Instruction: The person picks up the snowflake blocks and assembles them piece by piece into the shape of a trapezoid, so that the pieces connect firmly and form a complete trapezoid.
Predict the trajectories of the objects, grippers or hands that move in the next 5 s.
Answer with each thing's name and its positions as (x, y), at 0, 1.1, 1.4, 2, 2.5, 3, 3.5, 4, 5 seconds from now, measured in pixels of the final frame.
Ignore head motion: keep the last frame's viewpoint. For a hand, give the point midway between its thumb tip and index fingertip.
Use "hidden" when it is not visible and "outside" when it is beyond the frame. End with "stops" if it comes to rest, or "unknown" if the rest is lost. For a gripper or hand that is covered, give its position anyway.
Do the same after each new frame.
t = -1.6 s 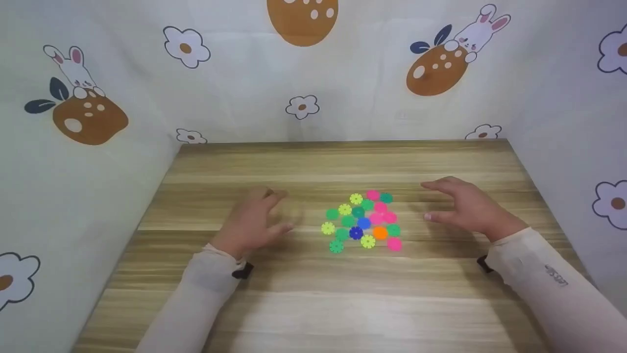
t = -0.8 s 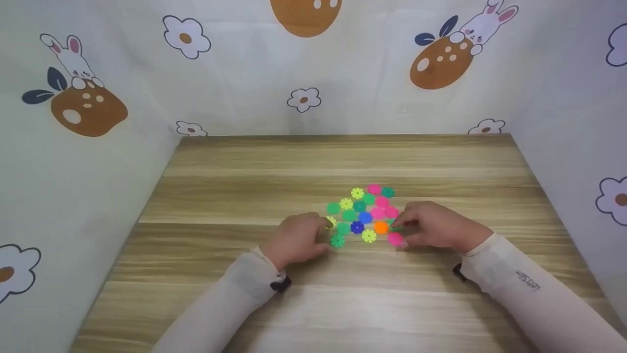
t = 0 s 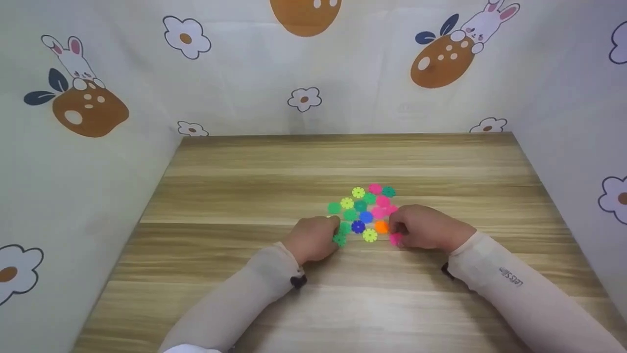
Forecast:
green snowflake block: (340, 238) (354, 215) (357, 211) (356, 217) (357, 220) stops
pink snowflake block: (396, 238) (374, 214) (373, 209) (371, 215) (371, 220) stops
left hand: (333, 243) (346, 218) (348, 214) (348, 218) (349, 221) (349, 224) stops
right hand: (393, 241) (372, 219) (369, 213) (368, 220) (367, 224) (367, 226) (368, 227) (368, 220) (394, 229)

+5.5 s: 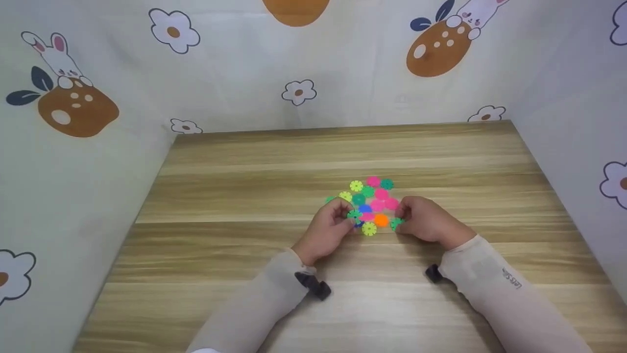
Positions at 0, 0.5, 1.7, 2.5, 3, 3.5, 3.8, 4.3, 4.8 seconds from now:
green snowflake block: (396, 224) (381, 210) (380, 212) (379, 214) (378, 213) (373, 208) stops
orange snowflake block: (381, 221) (381, 221) (381, 221) (381, 221) (381, 221) (381, 221) (381, 221) (391, 229) (391, 221)
right hand: (394, 227) (379, 212) (377, 214) (376, 215) (375, 211) (386, 205) (380, 220) (389, 233) (387, 223)

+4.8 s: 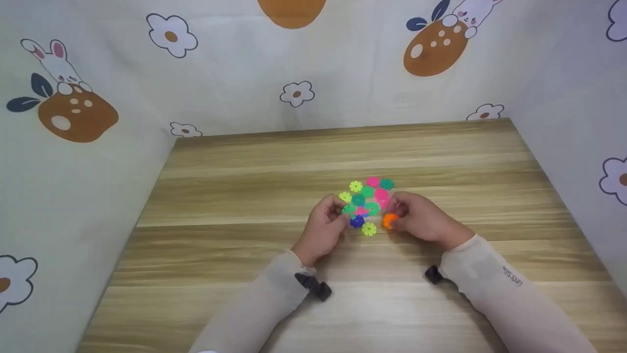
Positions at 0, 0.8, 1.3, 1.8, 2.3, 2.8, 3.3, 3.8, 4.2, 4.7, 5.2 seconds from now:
green snowflake block: (350, 210) (345, 207) (344, 206) (346, 207) (349, 209) (347, 208) (341, 210) (340, 215) (341, 216) (338, 215) (335, 214)
pink snowflake block: (362, 211) (357, 207) (356, 208) (359, 208) (361, 210) (360, 209) (354, 212) (351, 214) (353, 215) (350, 212) (346, 208)
green snowflake block: (372, 209) (368, 203) (367, 205) (369, 205) (372, 209) (370, 208) (366, 210) (363, 209) (364, 211) (361, 209) (358, 207)
orange snowflake block: (390, 221) (383, 202) (383, 205) (384, 205) (387, 209) (384, 209) (380, 209) (377, 208) (378, 211) (374, 208) (371, 206)
left hand: (345, 215) (341, 210) (340, 209) (342, 211) (345, 214) (343, 213) (343, 212) (357, 212) (357, 215) (355, 211) (352, 208)
right hand: (387, 223) (379, 204) (379, 206) (378, 207) (381, 210) (380, 210) (375, 211) (372, 210) (372, 215) (369, 213) (368, 236)

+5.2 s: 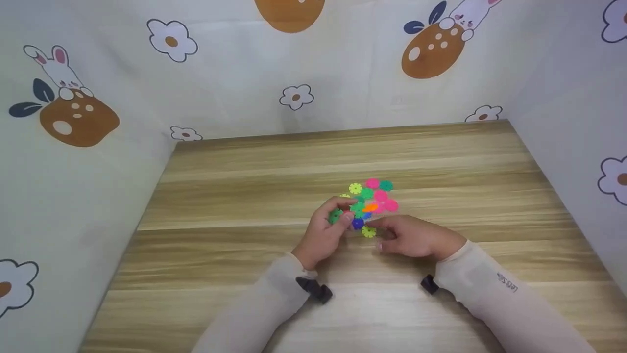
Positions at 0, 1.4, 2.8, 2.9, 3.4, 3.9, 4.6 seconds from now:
green snowflake block: (335, 216) (334, 215) (337, 216) (336, 216) (338, 217) (339, 219) (341, 227)
pink snowflake block: (346, 210) (345, 209) (347, 213) (347, 213) (349, 215) (349, 216) (348, 223)
yellow snowflake block: (368, 231) (384, 206) (383, 208) (382, 208) (384, 207) (383, 205) (376, 205)
right hand: (368, 238) (381, 207) stops

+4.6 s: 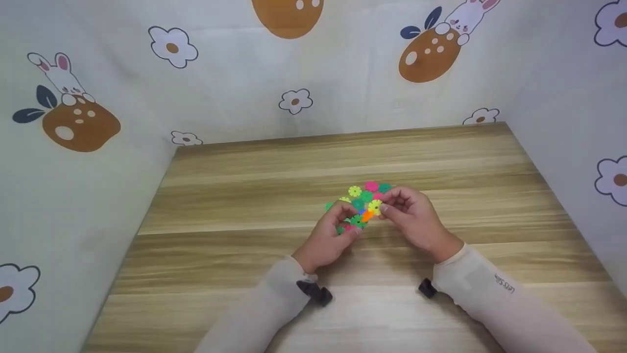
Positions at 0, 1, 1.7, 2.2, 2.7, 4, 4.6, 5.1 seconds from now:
orange snowflake block: (367, 216) (355, 216) (355, 216) (356, 220) (357, 220) (359, 220) (351, 212) (351, 212)
yellow snowflake block: (375, 207) (361, 207) (361, 207) (362, 211) (363, 211) (364, 211) (356, 203) (355, 204)
pink snowflake block: hidden (390, 208) (396, 226) (389, 226) (379, 209) (378, 211) (368, 201) (368, 201)
dark blue snowflake block: (358, 226) (358, 226) (358, 226) (358, 226) (358, 226) (358, 226) (358, 226) (379, 236)
left hand: (356, 223) (354, 213) (353, 213) (356, 216) (356, 215) (358, 216) (348, 208) (348, 208)
right hand: (377, 207) (388, 212) (394, 228) (386, 224) (374, 210) (372, 214) (361, 232) (375, 237)

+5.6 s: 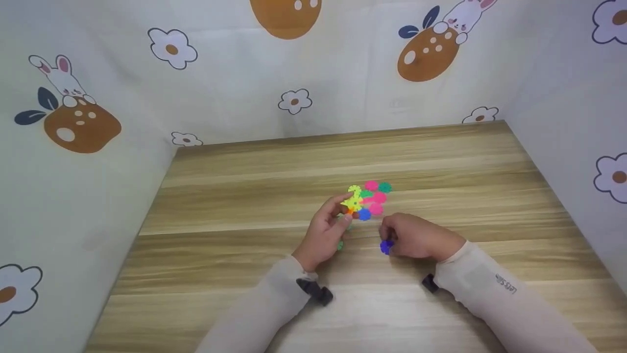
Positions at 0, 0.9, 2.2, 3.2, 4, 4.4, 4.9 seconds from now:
dark blue snowflake block: (386, 246) (384, 200) (381, 202) (375, 195) stops
pink snowflake block: (376, 210) (376, 210) hidden (384, 223) (388, 226) (389, 195) (389, 193)
right hand: (384, 248) (381, 200) (379, 202) (381, 224) (385, 226) (386, 199) (386, 195)

